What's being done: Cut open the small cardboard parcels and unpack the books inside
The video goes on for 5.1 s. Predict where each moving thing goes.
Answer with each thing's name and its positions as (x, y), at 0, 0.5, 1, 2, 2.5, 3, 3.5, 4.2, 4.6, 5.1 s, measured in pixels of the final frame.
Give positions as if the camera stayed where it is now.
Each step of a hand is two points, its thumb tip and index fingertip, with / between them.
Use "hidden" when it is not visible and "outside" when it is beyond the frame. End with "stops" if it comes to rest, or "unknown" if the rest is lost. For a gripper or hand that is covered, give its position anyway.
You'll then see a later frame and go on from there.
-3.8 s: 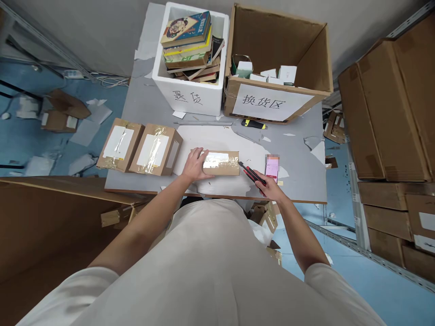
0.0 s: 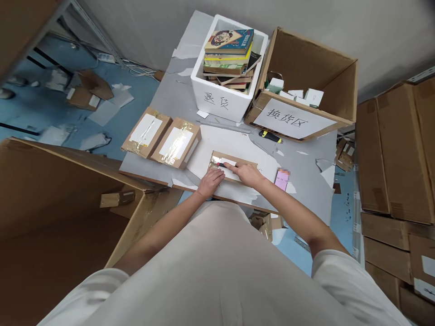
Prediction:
red and black utility knife: (230, 167) (268, 178) (273, 186) (265, 183) (268, 188) (265, 200) (266, 189) (257, 153) (253, 188) (257, 180)
left hand: (221, 180)/(226, 177) (221, 179)/(226, 177) (226, 183)/(226, 168) (225, 183)/(226, 154) (226, 181)/(227, 155) (226, 181)/(227, 155) (222, 162)/(220, 148) (219, 183)/(216, 182) (227, 155)/(225, 142) (218, 147)/(220, 143)
right hand: (237, 172)/(224, 164) (277, 183)/(261, 175) (276, 192)/(277, 182) (267, 189)/(267, 180) (269, 196)/(267, 185) (266, 206)/(264, 194) (267, 191)/(263, 189) (251, 158)/(252, 154) (254, 192)/(252, 188) (258, 183)/(257, 181)

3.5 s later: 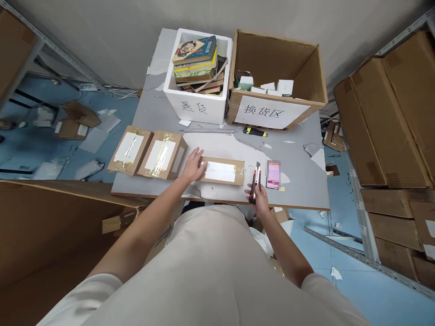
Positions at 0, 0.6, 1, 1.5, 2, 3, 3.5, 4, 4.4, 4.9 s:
small cardboard parcel with white label: (222, 171) (222, 164) (223, 164) (219, 164) (214, 166) (217, 165) stops
red and black utility knife: (256, 183) (224, 155) (225, 183) (228, 172) (234, 160) (233, 158) (233, 160) (238, 173) (242, 183) (255, 172)
left hand: (208, 164)/(204, 152) (208, 186)/(207, 185) (212, 157)/(209, 145) (203, 151)/(204, 147) (200, 176)/(192, 157) (211, 180)/(205, 157) (211, 180)/(205, 157) (211, 181)/(205, 158) (212, 182)/(206, 157) (209, 174)/(204, 156)
right hand: (256, 184)/(253, 184) (235, 155)/(236, 152) (243, 188)/(242, 185) (246, 179)/(247, 177) (248, 169)/(249, 167) (249, 181)/(249, 170) (251, 182)/(249, 170) (254, 191)/(252, 179) (254, 197)/(253, 184) (258, 181)/(260, 171)

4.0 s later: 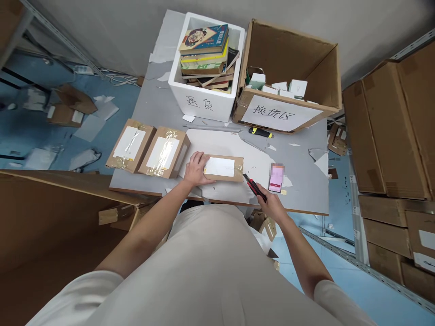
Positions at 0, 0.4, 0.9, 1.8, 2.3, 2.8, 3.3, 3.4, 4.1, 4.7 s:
red and black utility knife: (255, 188) (256, 194) (263, 179) hidden hidden (237, 194) stops
left hand: (214, 182)/(210, 158) (215, 184)/(210, 157) (213, 175)/(208, 156) (207, 172)/(197, 157) (208, 173)/(198, 158) (205, 180)/(205, 159) (198, 178)/(202, 158) (198, 176)/(203, 157) (210, 170)/(212, 172) (204, 179)/(203, 155)
right hand: (258, 196)/(256, 182) (258, 202)/(257, 188) (262, 185)/(265, 174) (232, 171)/(237, 155) (229, 158)/(229, 156) (224, 178)/(225, 167) (226, 184)/(228, 180) (229, 183)/(228, 184) (232, 174)/(229, 173) (236, 182)/(241, 164)

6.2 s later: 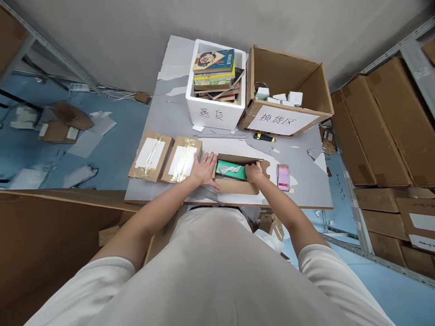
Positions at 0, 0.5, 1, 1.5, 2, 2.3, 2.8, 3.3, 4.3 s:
small cardboard parcel with white label: (235, 174) (236, 173) (237, 175) (237, 174) (239, 174) (240, 173) (237, 173) (238, 148) (237, 144)
green and white product box: (232, 170) (235, 168) (237, 168) (234, 171) (236, 172) (229, 168) (235, 166) (265, 171) (238, 182)
left hand: (220, 186)/(217, 155) (220, 186)/(217, 156) (220, 188)/(217, 156) (220, 187)/(217, 156) (220, 186)/(216, 155) (220, 186)/(217, 156) (222, 184)/(216, 154) (222, 163)/(215, 136) (236, 195)/(237, 166)
right hand: (247, 180)/(247, 171) (248, 177)/(248, 162) (246, 179)/(251, 161) (249, 181)/(248, 170) (219, 177)/(216, 164) (225, 178)/(221, 167) (234, 174)/(235, 164) (271, 186)/(281, 174) (235, 193)/(238, 176)

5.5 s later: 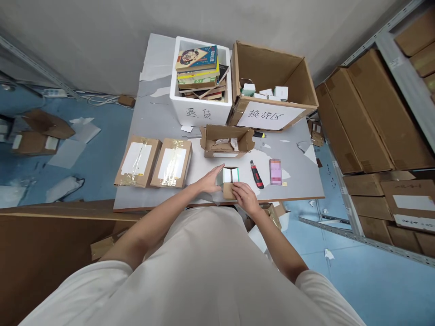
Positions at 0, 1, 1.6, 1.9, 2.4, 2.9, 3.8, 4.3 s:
green and white product box: (230, 180) (229, 180) (230, 179) (228, 179) (229, 180) (228, 187) (228, 200) (228, 200)
pink bottle with steel cap: hidden (230, 177) (230, 177) (229, 178) (233, 175) (245, 150) (233, 149) (229, 148)
left hand: (222, 187)/(225, 165) (230, 191)/(228, 175) (229, 189)/(227, 168) (229, 188)/(227, 170) (230, 188)/(228, 170) (227, 185)/(217, 156) (208, 171)/(220, 169) (221, 178)/(215, 166)
right hand: (233, 193)/(228, 190) (233, 191)/(234, 173) (235, 182)/(236, 170) (232, 179)/(227, 178) (241, 181)/(235, 175) (273, 141)/(273, 120) (262, 124)/(246, 112) (244, 119)/(240, 117)

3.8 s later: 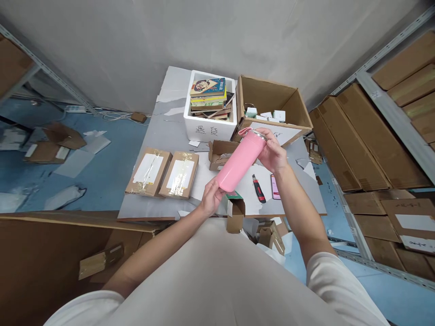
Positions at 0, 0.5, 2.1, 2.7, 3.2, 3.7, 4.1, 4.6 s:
green and white product box: (235, 208) (235, 208) (232, 202) (231, 200) (238, 190) stops
pink bottle with steel cap: (241, 160) (236, 160) (247, 166) (252, 190) (245, 176) (233, 186) (234, 187) hidden
left hand: (218, 180)/(228, 178) (229, 186)/(223, 176) (234, 208)/(229, 179) (234, 202)/(231, 187) (229, 186)/(231, 176) (229, 191)/(229, 180) (228, 189)/(224, 187) (228, 205)/(233, 185)
right hand: (266, 141)/(252, 131) (250, 136)/(246, 134) (263, 145)/(267, 144) (268, 179)/(272, 178) (248, 182)/(252, 174) (230, 189)/(234, 187) (238, 190)/(240, 180) (245, 202)/(237, 188)

